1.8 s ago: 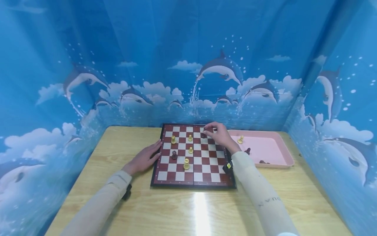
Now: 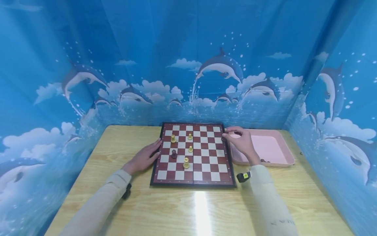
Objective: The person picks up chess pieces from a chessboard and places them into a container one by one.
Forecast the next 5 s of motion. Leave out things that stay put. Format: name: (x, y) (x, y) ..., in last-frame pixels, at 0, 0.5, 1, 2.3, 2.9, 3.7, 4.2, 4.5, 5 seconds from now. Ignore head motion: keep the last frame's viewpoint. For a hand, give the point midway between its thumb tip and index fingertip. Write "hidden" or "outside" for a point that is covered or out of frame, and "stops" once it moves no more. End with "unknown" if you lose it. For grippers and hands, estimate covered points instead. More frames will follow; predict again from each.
small dark chess piece: (224, 139) (232, 140) (239, 143) (239, 149) stops
right hand: (224, 132) (233, 134) (240, 138) (242, 141) (233, 139) (208, 149) (192, 159) (186, 161) (184, 162)

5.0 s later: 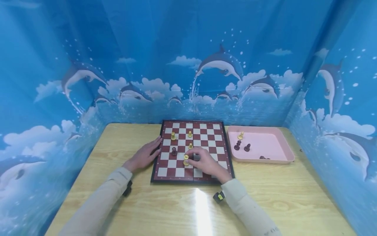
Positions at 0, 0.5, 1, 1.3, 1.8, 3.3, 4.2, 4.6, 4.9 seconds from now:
tall cream chess piece: (186, 161) (186, 161) (184, 160) (187, 162) (194, 161) (228, 151) (248, 146) (251, 144) (253, 142)
right hand: (184, 159) (184, 160) (183, 158) (185, 160) (193, 159) (229, 148) (249, 142) (252, 141) (255, 138)

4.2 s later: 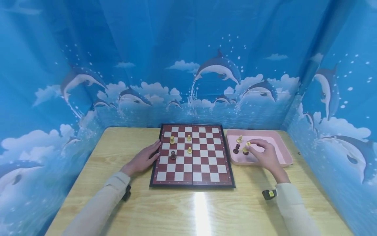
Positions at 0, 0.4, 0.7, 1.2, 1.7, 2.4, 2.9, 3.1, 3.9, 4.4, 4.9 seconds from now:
tall cream chess piece: (246, 149) (249, 147) (252, 145) (256, 144) (259, 143) (257, 146) (264, 150) (267, 152) (280, 159) stops
right hand: (247, 145) (251, 143) (254, 141) (257, 140) (261, 140) (261, 138) (254, 136) (250, 137) (223, 140) (206, 145) (195, 148)

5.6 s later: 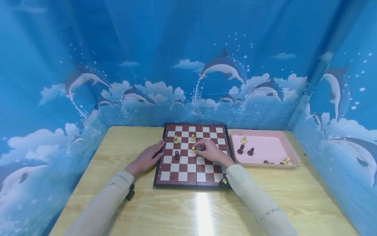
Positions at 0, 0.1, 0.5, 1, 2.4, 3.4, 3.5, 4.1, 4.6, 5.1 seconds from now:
cream chess pawn: (193, 150) (193, 150) (193, 152) (192, 152) (199, 154) (227, 152) (230, 152) (249, 146) (258, 143) (262, 142)
right hand: (192, 150) (191, 150) (192, 152) (190, 151) (196, 153) (225, 150) (229, 149) (250, 144) (259, 140) (262, 138)

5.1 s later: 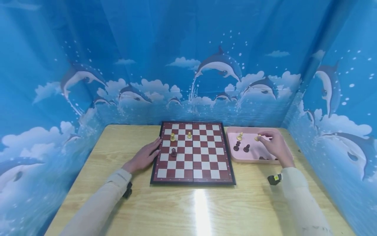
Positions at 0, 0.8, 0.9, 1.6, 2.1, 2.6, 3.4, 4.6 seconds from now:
cream chess pawn: (257, 138) (258, 140) (258, 140) hidden hidden (265, 135) stops
right hand: (258, 135) (258, 138) (257, 139) (255, 135) (237, 135) (206, 145) (176, 151) (171, 151)

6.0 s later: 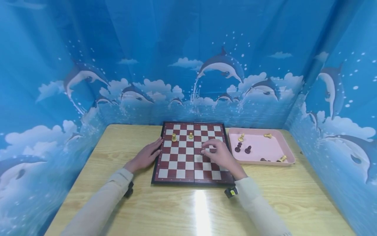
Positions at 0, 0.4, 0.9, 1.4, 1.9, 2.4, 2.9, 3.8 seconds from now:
dark brown chess piece: (203, 150) (227, 146) (254, 143) (259, 143) (262, 145) (261, 148) (270, 158) (270, 158)
right hand: (201, 149) (226, 145) (255, 140) (259, 141) (261, 143) (262, 144) (257, 139) (228, 135)

